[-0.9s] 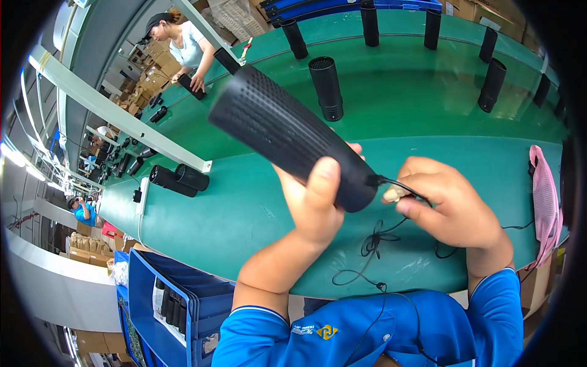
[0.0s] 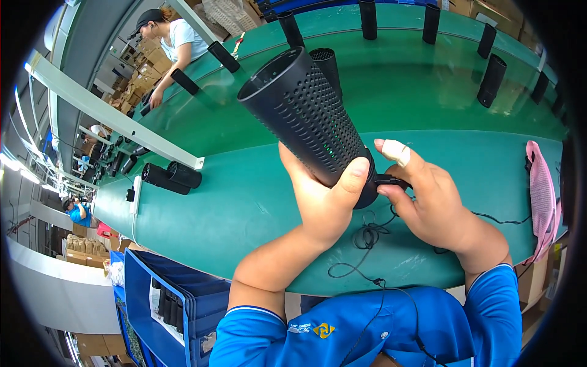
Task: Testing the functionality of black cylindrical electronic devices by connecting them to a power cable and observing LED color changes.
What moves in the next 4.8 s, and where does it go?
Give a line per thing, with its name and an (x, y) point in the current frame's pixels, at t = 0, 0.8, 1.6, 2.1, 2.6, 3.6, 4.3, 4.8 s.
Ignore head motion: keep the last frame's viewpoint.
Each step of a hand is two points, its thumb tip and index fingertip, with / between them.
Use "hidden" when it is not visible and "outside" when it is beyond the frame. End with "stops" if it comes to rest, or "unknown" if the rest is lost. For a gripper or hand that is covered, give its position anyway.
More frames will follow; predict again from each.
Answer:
black perforated cylindrical LED device: (312, 128) (317, 124) (312, 133) (403, 156) (430, 254) (417, 238) (414, 193) (390, 132)
black power cable: (402, 183) (395, 181) (413, 183) (433, 206) (418, 166) (415, 162) (404, 155) (397, 195)
left hand: (354, 163)/(303, 120) (357, 156)/(309, 117) (343, 169)/(328, 108) (416, 205)/(401, 154) (416, 230)/(435, 203) (405, 215)/(420, 190) (406, 202)/(410, 169) (391, 168)/(378, 137)
right hand: (391, 189)/(381, 142) (383, 194)/(386, 190) (407, 201)/(409, 196) (410, 218)/(418, 168) (406, 214)/(419, 186) (403, 207)/(410, 180) (399, 204)/(404, 170) (391, 172)/(388, 139)

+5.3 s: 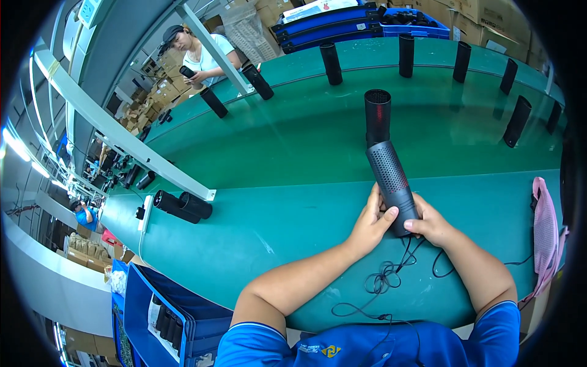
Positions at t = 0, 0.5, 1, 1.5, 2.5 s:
black perforated cylindrical LED device: (393, 187) (393, 190) (394, 189) (393, 189) (407, 262)
black power cable: (408, 248) (408, 249) (408, 248) (404, 253) (397, 199)
left hand: (396, 210)/(385, 179) (395, 210)/(385, 178) (397, 209)/(390, 180) (400, 220)/(390, 183) (408, 252)/(411, 226)
right hand: (406, 222)/(398, 194) (405, 227)/(396, 195) (404, 226)/(397, 192) (402, 237)/(399, 195) (399, 242)/(397, 218)

